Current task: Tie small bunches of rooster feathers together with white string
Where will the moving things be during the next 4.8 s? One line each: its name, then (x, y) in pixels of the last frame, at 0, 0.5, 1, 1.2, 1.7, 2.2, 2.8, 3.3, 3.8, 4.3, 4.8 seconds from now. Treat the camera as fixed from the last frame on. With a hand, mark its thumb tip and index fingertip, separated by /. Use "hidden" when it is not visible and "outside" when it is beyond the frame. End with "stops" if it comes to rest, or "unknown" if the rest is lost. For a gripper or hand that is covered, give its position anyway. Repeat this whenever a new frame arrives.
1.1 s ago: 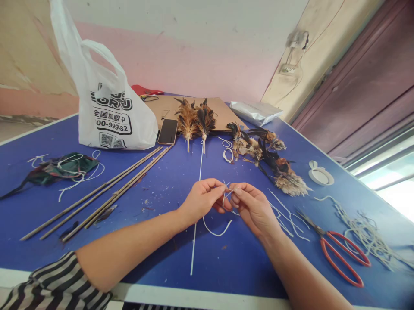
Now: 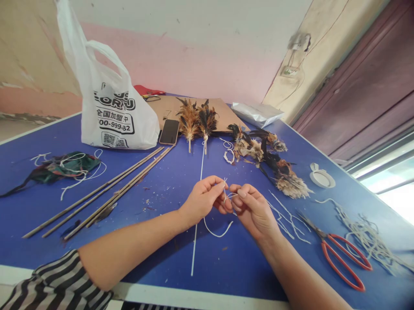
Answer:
short white string: (228, 195) (226, 195) (231, 200) (236, 198) (237, 199) (236, 196) (239, 194) (242, 201) (251, 204) (275, 217) (268, 222)
left hand: (227, 183)/(228, 189) (225, 184)/(227, 190) (233, 193)/(231, 192) (236, 204)/(231, 203) (235, 201)/(229, 208) (228, 191)/(223, 204) (221, 183)/(218, 194) (227, 188)/(227, 181) (242, 199)/(238, 206) (254, 204)/(254, 209) unknown
right hand: (240, 192)/(244, 198) (234, 193)/(233, 195) (233, 193)/(232, 198) (240, 189)/(240, 192) (243, 188)/(243, 190) (249, 184)/(249, 186) (253, 181)/(255, 185) (254, 182)/(254, 183) (264, 188)/(265, 192) (285, 228)/(284, 229) (296, 254)/(282, 235)

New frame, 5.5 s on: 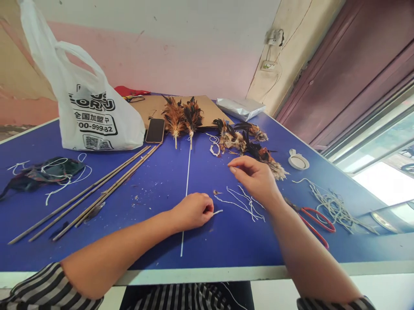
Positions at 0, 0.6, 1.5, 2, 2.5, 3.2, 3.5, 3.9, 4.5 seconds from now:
short white string: (212, 214) (211, 185) (212, 187) (210, 186) stops
left hand: (211, 211)/(211, 216) (211, 186)/(208, 188) (212, 185)/(212, 190) (209, 183)/(210, 187) (210, 185)/(211, 188) (209, 185)/(211, 188) (209, 184)/(210, 188) (210, 186)/(211, 188) (209, 183)/(208, 186)
right hand: (233, 170)/(230, 167) (218, 179)/(216, 180) (213, 184)/(212, 186) stops

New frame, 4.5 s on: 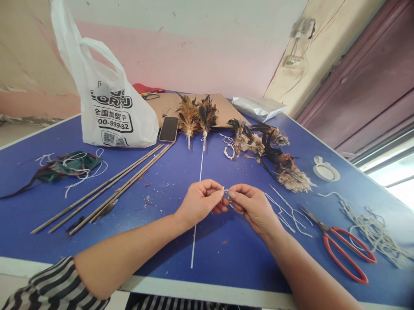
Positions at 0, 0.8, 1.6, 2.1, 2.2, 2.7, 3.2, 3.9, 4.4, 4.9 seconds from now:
short white string: (226, 193) (227, 196) (225, 194) (224, 193) (224, 193) (220, 192) (215, 184) (211, 187) (226, 195) (227, 195)
left hand: (226, 191)/(225, 194) (227, 195)/(226, 198) (225, 190)/(224, 193) (222, 184)/(221, 190) (222, 184)/(221, 189) (216, 181)/(217, 185) (197, 161)/(196, 166) (215, 179)/(214, 182) (226, 196)/(225, 200) (226, 196)/(226, 200)
right hand: (230, 193)/(230, 196) (230, 192)/(229, 195) (229, 191)/(228, 196) (232, 189)/(232, 195) (233, 188)/(231, 193) (233, 187)/(234, 192) (233, 191)/(230, 191) (241, 200)/(234, 198) (230, 196)/(230, 195) (230, 196)/(230, 197)

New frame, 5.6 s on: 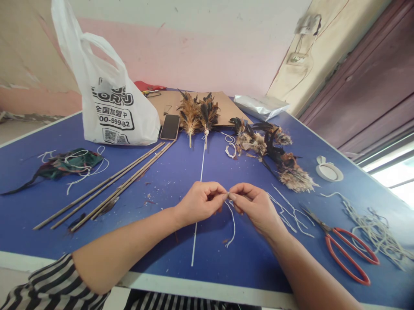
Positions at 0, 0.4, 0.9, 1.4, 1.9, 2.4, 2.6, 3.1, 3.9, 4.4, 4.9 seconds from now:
short white string: (228, 195) (228, 195) (227, 195) (228, 195) (228, 195) (227, 193) (227, 193) (224, 195) (211, 181) (195, 178) (255, 223)
left hand: (228, 197)/(227, 202) (227, 197)/(226, 203) (228, 196)/(227, 201) (227, 196)/(226, 201) (228, 196)/(227, 201) (226, 191)/(225, 196) (226, 194)/(227, 199) (224, 186)/(224, 190) (197, 161)/(197, 163) (195, 158)/(195, 161) (260, 212)/(258, 216)
right hand: (230, 194)/(231, 196) (229, 195)/(230, 196) (230, 194)/(230, 194) (230, 194)/(230, 196) (230, 194)/(230, 197) (233, 191)/(230, 190) (230, 194)/(230, 192) (232, 190)/(231, 195) (240, 188)/(241, 192) (271, 203)/(271, 205) (262, 191)/(254, 188)

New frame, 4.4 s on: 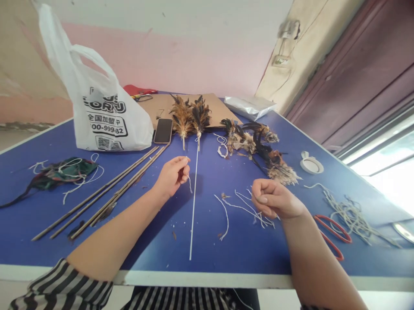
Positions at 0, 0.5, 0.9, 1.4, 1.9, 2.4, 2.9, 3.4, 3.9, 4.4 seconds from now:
short white string: (190, 179) (247, 216) (249, 214) stops
bunch of black and brown rooster feathers with long plumes: (277, 164) (277, 164) (277, 164) (273, 159) (275, 141) (229, 130) (233, 128) (236, 132) (236, 138) (237, 138)
left hand: (188, 161)/(189, 163) (248, 206)/(247, 209) (222, 182)/(226, 181) (206, 171)/(209, 171) (223, 155)/(224, 156) (233, 151)/(232, 147) (236, 156)/(228, 148) (238, 158)/(233, 150) (235, 157)/(236, 153) (236, 159)/(236, 154)
right hand: (257, 197)/(258, 199) (251, 187)/(243, 185) (269, 168)/(266, 169) (276, 174)/(287, 167) (281, 160)/(285, 159) (234, 167)/(237, 156) (241, 143)/(236, 143) (243, 145)/(240, 147) stops

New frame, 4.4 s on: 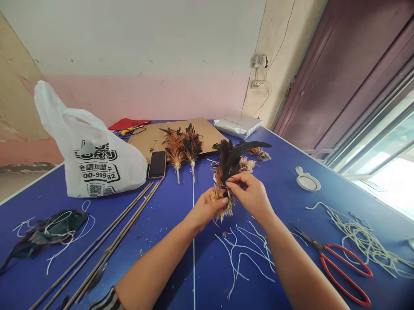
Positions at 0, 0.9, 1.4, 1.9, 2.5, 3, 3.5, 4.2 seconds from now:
bunch of black and brown rooster feathers with long plumes: (226, 176) (228, 179) (224, 179) (224, 177) (224, 173) (218, 172) (226, 173) (225, 171)
right hand: (230, 183)/(229, 183) (241, 176)/(241, 179) (249, 171)/(248, 175) (215, 195)/(217, 199) (216, 194)/(218, 197) (228, 185)/(227, 184) (228, 193)/(227, 200) (221, 198)/(221, 200)

